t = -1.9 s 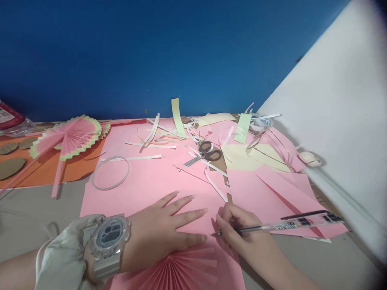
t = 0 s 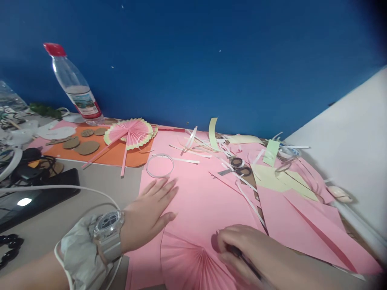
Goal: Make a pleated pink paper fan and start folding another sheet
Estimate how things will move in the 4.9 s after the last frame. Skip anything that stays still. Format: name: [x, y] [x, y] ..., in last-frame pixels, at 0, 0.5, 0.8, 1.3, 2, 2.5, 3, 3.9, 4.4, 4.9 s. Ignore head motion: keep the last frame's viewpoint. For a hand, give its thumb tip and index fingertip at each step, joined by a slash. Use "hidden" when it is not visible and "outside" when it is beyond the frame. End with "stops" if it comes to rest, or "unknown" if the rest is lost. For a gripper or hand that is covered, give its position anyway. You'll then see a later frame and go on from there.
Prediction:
clear pen with black cap: [249, 264] [245, 237] [227, 232] [232, 245] [221, 261] [193, 247] [189, 253] [192, 251] [209, 261] [210, 263]
plain pink pleated paper fan: [197, 264] [189, 202] [189, 196] [181, 201] [163, 189] [161, 186] [150, 189] [157, 187] stops
left hand: [173, 211]/[180, 187] [177, 216]/[184, 189] [183, 238]/[195, 203] [176, 239]/[179, 204] [173, 232]/[184, 206] [167, 223]/[180, 204] [163, 222]/[172, 217] [169, 226]/[173, 215] stops
right hand: [228, 248]/[233, 261] [213, 209]/[210, 215] [210, 207]/[208, 204] [209, 219]/[204, 217] [201, 245]/[194, 240] [194, 260]/[189, 257] [189, 267]/[183, 260] [194, 262]/[186, 262] [197, 249]/[184, 244] [196, 250]/[187, 246]

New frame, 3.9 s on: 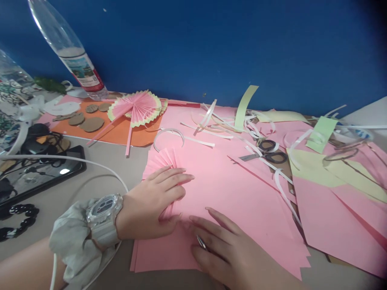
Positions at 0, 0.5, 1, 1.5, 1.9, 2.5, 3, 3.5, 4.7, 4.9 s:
clear pen with black cap: [202, 243] [223, 258] [224, 260] [224, 262] [225, 261] [226, 261] [226, 263] [226, 262] [209, 145] [198, 152]
right hand: [204, 256]/[195, 253] [209, 242]/[193, 233] [206, 243]/[196, 236] [206, 242]/[199, 238] [207, 242]/[198, 237] [209, 243]/[201, 239] [208, 244]/[201, 239] [208, 241]/[202, 239] [180, 139]/[186, 145] [171, 142]/[180, 148]

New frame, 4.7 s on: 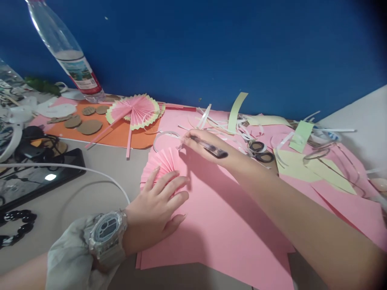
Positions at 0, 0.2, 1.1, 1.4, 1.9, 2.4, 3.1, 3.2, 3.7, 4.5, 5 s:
clear pen with black cap: [207, 147] [197, 153] [202, 173] stops
plain pink pleated paper fan: [162, 169] [162, 169] [164, 167] [165, 166] [165, 167] [165, 166] [165, 166] [165, 166] [165, 166] [170, 181] [170, 183]
left hand: [186, 213]/[185, 200] [186, 212]/[186, 199] [182, 209]/[183, 188] [186, 212]/[182, 181] [186, 212]/[182, 180] [187, 211]/[181, 180] [187, 210]/[182, 177] [187, 211]/[182, 177] [186, 210]/[181, 177] [192, 215]/[182, 160] [193, 216]/[183, 160]
right hand: [180, 141]/[186, 147] [172, 144]/[181, 150] [182, 148]/[184, 154] stops

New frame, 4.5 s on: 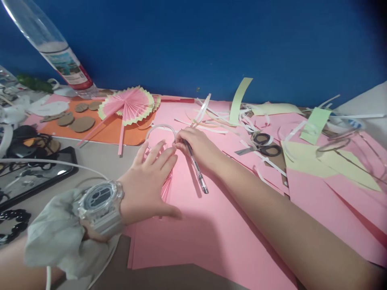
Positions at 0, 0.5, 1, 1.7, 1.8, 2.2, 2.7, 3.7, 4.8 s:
clear pen with black cap: [196, 167] [197, 167] [196, 167] [196, 166] [196, 166] [195, 166] [195, 166] [212, 150] [209, 151]
right hand: [174, 143]/[177, 147] [174, 143]/[178, 147] [174, 142]/[177, 147] [174, 143]/[177, 147] [174, 142]/[177, 147] [174, 144]/[177, 147] [173, 143]/[177, 147] [181, 128]/[183, 135] [180, 130]/[182, 137]

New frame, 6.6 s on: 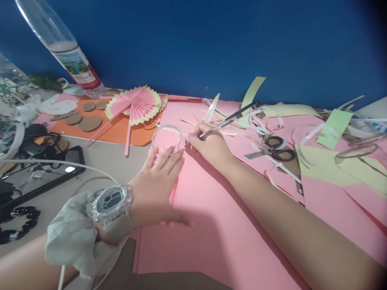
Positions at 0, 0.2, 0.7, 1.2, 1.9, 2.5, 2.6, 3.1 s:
clear pen with black cap: [223, 123] [223, 123] [224, 124] [229, 122] [243, 123] [232, 151] [228, 151] [222, 150]
plain pink pleated paper fan: [172, 187] [172, 187] [172, 187] [159, 191] [140, 179] stops
left hand: [198, 223]/[184, 158] [198, 222]/[184, 158] [200, 221]/[184, 158] [183, 210]/[178, 159] [218, 211]/[209, 169] [218, 211]/[203, 158] [219, 211]/[204, 159] [218, 216]/[208, 163]
right hand: [189, 134]/[196, 141] [189, 135]/[196, 141] [190, 136]/[196, 141] [193, 130]/[200, 137] [213, 113]/[210, 131] [220, 114]/[213, 119] [218, 116]/[215, 117] [213, 119]/[222, 105]

